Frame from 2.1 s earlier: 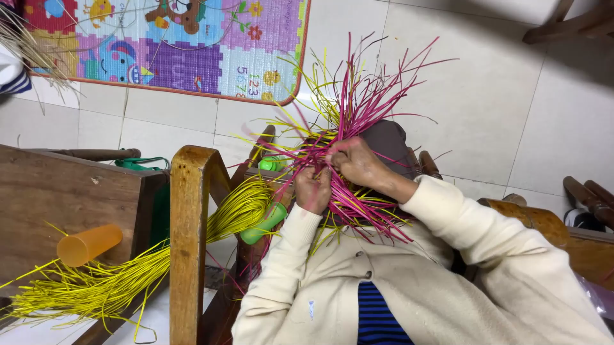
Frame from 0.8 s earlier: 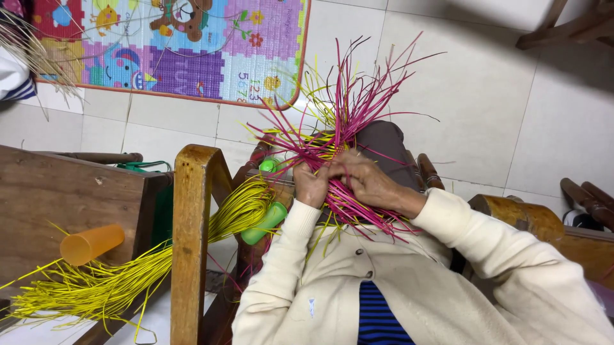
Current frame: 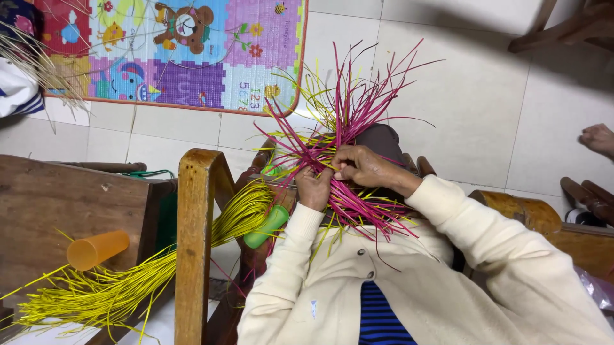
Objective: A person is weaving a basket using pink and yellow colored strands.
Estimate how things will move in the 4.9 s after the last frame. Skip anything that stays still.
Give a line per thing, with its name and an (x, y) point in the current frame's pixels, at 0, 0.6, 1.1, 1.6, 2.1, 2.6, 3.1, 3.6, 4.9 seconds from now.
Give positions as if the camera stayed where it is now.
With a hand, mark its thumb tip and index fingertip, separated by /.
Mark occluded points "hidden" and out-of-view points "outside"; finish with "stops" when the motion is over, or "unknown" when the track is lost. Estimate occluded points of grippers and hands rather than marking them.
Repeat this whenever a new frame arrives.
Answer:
left hand: (331, 168)/(332, 167) (323, 171)/(325, 173) (325, 166)/(330, 167) (319, 172)/(321, 173) (321, 173)/(322, 184) (323, 172)/(322, 181) (321, 174)/(320, 174) (322, 177)/(320, 172) (320, 162)/(316, 162)
right hand: (335, 172)/(334, 170) (248, 247)/(245, 251) (324, 160)/(324, 157) (332, 182)/(333, 184) (340, 180)/(341, 181) (338, 162)/(338, 166) (331, 155)/(328, 157) (327, 162)/(323, 159) (329, 149)/(328, 149)

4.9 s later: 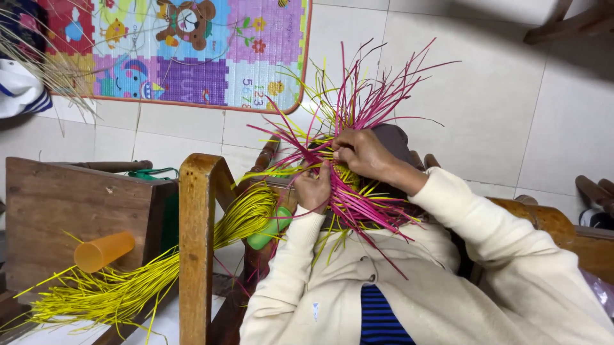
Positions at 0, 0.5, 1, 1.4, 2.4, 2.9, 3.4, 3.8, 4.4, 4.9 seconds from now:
pink and yellow partly woven basket: (341, 169) (340, 169) (339, 164) (340, 165) (335, 171) (334, 170) (331, 164) (332, 174) stops
left hand: (325, 162)/(321, 162) (326, 168)/(325, 165) (325, 160)/(324, 164) (324, 163)/(325, 173) (324, 174)/(324, 173) (317, 173)/(314, 154) (318, 171)/(321, 171) (316, 179)/(321, 177) (316, 187)/(321, 181) (318, 181)/(319, 179)
right hand: (334, 151)/(333, 151) (331, 151)/(332, 151) (347, 181)/(353, 184) (367, 173)/(367, 182) (337, 172)/(326, 165) (339, 167)/(323, 157) (350, 176)/(343, 171) (329, 179)/(322, 174) (316, 190)/(318, 187) (316, 180)/(316, 178)

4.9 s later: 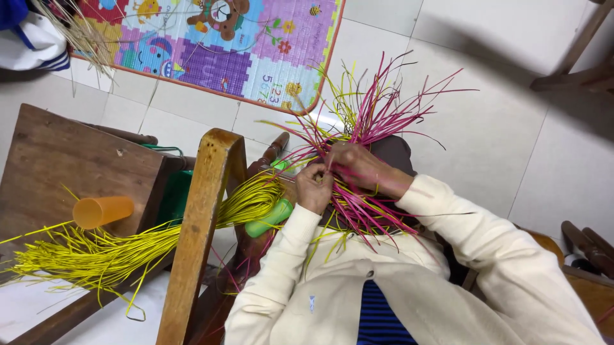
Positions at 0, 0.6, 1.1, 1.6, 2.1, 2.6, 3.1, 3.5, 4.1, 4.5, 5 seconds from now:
left hand: (329, 175)/(331, 174) (335, 172)/(339, 170) (340, 171)/(343, 173) (336, 167)/(338, 166) (336, 166)/(339, 160) (344, 172)/(342, 175) (340, 168)/(341, 163) (337, 168)/(339, 165) (343, 166)/(345, 163) stops
right hand: (332, 170)/(331, 170) (331, 163)/(334, 164) (349, 172)/(342, 172) (346, 172)/(346, 173) (340, 158)/(343, 159) (337, 159)/(340, 156) (345, 164)/(346, 162) (347, 168)/(347, 167) (348, 167)/(346, 165) (360, 173)/(353, 173) (344, 160)/(346, 155)

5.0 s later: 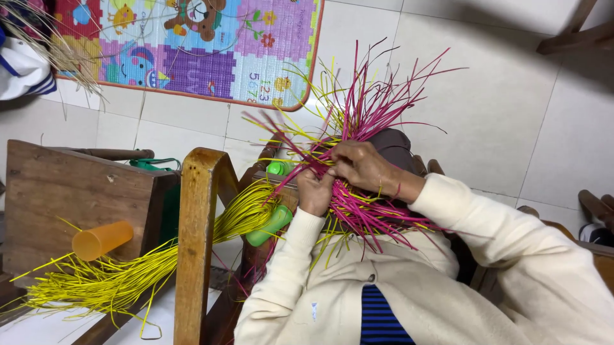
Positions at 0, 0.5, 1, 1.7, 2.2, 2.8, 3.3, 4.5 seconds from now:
pink and yellow partly woven basket: (342, 169) (343, 166) (344, 163) (342, 170) (341, 171) (335, 171) (326, 181) (335, 183)
left hand: (333, 168)/(336, 169) (336, 170)/(338, 166) (334, 168)/(327, 157) (338, 176)/(330, 176) (331, 162)/(334, 168) (316, 179)/(318, 179) (305, 195)/(307, 196) (326, 198)/(331, 197)
right hand: (331, 168)/(333, 163) (336, 164)/(332, 168) (295, 199)/(292, 200) (339, 199)/(349, 185) (343, 163)/(340, 156) (343, 204)/(329, 199) (335, 210)/(331, 212) (319, 191)/(321, 194)

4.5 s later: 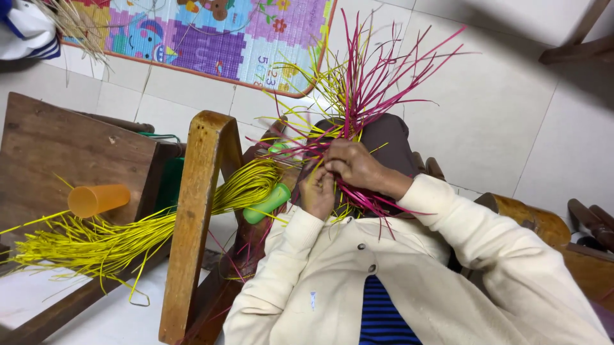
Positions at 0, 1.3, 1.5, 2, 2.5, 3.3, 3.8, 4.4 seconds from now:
left hand: (328, 174)/(334, 173) (332, 170)/(338, 168) (330, 172)/(336, 170) (329, 164)/(330, 161) (335, 162)/(335, 165) (330, 158)/(337, 155) (335, 161)/(333, 170) (333, 160)/(337, 158)
right hand: (324, 164)/(325, 166) (341, 174)/(349, 176) (330, 162)/(331, 169) (338, 161)/(334, 154) (334, 154)/(333, 154) (345, 161)/(347, 162) (317, 143)/(314, 151) (340, 156)/(337, 159)

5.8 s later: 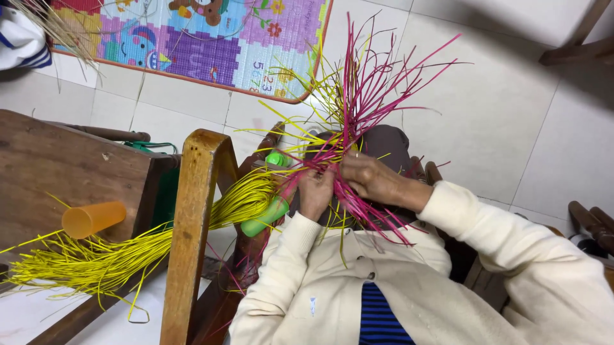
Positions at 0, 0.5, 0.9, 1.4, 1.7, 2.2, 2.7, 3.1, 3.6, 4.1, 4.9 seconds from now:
left hand: (330, 169)/(333, 175) (330, 169)/(337, 172) (336, 168)/(339, 169) (340, 165)/(342, 170) (336, 166)/(338, 171) (338, 163)/(341, 165) (336, 168)/(338, 171) (339, 168)/(341, 165) (342, 166)/(341, 169) (341, 171)/(336, 190) (340, 164)/(342, 174)
right hand: (343, 179)/(341, 182) (349, 168)/(349, 174) (340, 147)/(329, 136) (342, 167)/(342, 167) (350, 190)/(347, 191) (339, 162)/(340, 160) (352, 167)/(353, 164) (352, 167)/(351, 172) (352, 169)/(350, 174) (354, 165)/(358, 171) (350, 167)/(350, 170)

